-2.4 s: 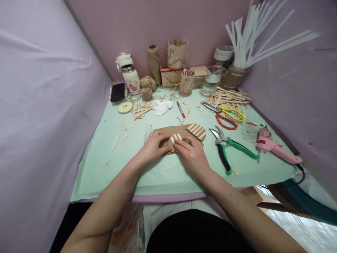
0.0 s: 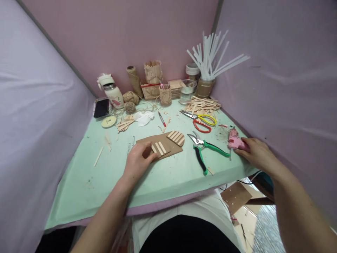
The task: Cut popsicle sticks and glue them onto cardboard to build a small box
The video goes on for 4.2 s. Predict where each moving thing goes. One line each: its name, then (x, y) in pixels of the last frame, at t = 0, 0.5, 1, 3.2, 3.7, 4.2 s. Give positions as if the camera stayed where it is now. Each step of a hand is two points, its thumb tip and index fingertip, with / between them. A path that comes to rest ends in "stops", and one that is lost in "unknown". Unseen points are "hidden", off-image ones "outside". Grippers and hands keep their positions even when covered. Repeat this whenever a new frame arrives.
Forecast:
pink hot glue gun: (238, 143) (225, 155) (200, 176) (191, 183) (227, 143) hidden
short popsicle stick piece: (155, 150) (143, 155) (147, 164) (150, 170) (148, 154) (153, 151)
left hand: (156, 152)/(153, 142) (135, 153)/(142, 151) (138, 173)/(144, 150) (143, 181)/(145, 152) (150, 163)/(137, 140) (157, 156)/(152, 135)

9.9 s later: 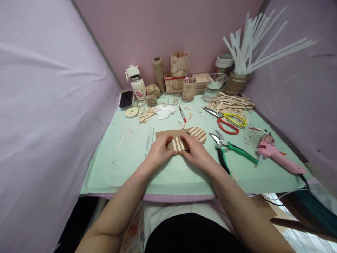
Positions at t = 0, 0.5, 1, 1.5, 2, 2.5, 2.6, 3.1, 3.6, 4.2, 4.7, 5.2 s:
left hand: (177, 151)/(174, 138) (177, 151)/(174, 137) (178, 151)/(175, 139) (177, 152)/(174, 136) (176, 162)/(179, 146) (177, 163)/(179, 147) (177, 162)/(178, 146) (172, 152)/(168, 140) (174, 153)/(167, 136) (173, 152)/(165, 134) (171, 153)/(173, 143) (164, 148)/(166, 152)
right hand: (181, 149)/(178, 136) (181, 149)/(178, 136) (182, 149)/(178, 136) (182, 149)/(178, 136) (181, 149)/(178, 136) (181, 150)/(178, 136) (181, 150)/(177, 137) (180, 151)/(177, 136) (178, 149)/(178, 132) (179, 148)/(181, 130) (183, 144)/(181, 135) (189, 144)/(187, 148)

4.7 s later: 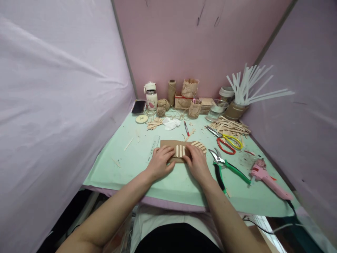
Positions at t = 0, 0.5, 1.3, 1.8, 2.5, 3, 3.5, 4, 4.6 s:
green and black pruning shears: (220, 163) (220, 163) (220, 163) (220, 163) (221, 164) (233, 166) (200, 168) (196, 169) (197, 170)
long popsicle stick: hidden hidden hidden (132, 132) (186, 148) (184, 152) (189, 148) (186, 156) (187, 161)
left hand: (173, 161)/(177, 152) (169, 154)/(169, 158) (137, 138)/(137, 136) (136, 135)/(136, 130) (192, 147)/(188, 143) (190, 146)/(190, 147) (191, 147)/(191, 151) (191, 149)/(191, 153) (194, 150)/(192, 154)
right hand: (185, 155)/(184, 146) (192, 153)/(190, 157) (206, 175)/(203, 170) (214, 170)/(212, 165) (224, 177)/(236, 163) (227, 184)/(221, 163) (200, 185)/(202, 161) (196, 184)/(200, 162) (196, 184)/(198, 164)

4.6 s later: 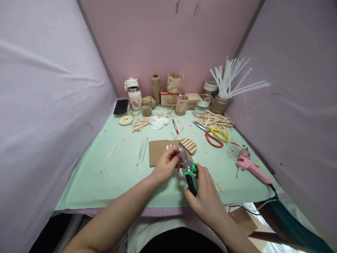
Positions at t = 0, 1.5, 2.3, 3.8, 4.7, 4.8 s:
green and black pruning shears: (189, 171) (212, 187) (235, 208) (235, 216) (226, 202) (222, 200)
long popsicle stick: (179, 164) (198, 169) (213, 185) (213, 189) (208, 176) (205, 175)
left hand: (185, 152)/(183, 156) (205, 168)/(201, 174) (221, 185)/(214, 189) (219, 192)/(216, 197) (210, 175)/(208, 179) (208, 176)/(206, 179)
right hand: (189, 186)/(190, 165) (225, 220)/(213, 204) outside/(229, 219) outside/(222, 213) (235, 232)/(218, 192) (229, 228)/(216, 192)

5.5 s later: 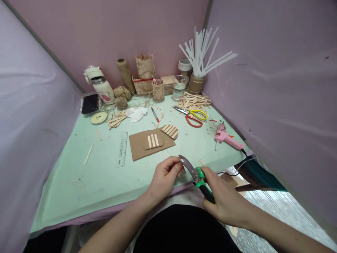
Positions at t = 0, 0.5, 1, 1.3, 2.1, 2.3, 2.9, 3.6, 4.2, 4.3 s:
green and black pruning shears: (198, 179) (198, 180) (197, 175) (189, 176) (192, 180) (197, 173) (192, 177) (201, 173) (196, 178) (196, 178)
long popsicle stick: (182, 162) (182, 163) (183, 162) (178, 163) (180, 165) (185, 175) (183, 170) (186, 175) (182, 166) (183, 166)
right hand: (207, 197)/(197, 179) (207, 198)/(199, 183) (202, 193)/(194, 169) (195, 193)/(191, 170) (196, 195)/(193, 181) (200, 195)/(190, 174) (198, 195)/(192, 174) (204, 196)/(193, 173) (201, 195)/(194, 176) (202, 195)/(194, 177)

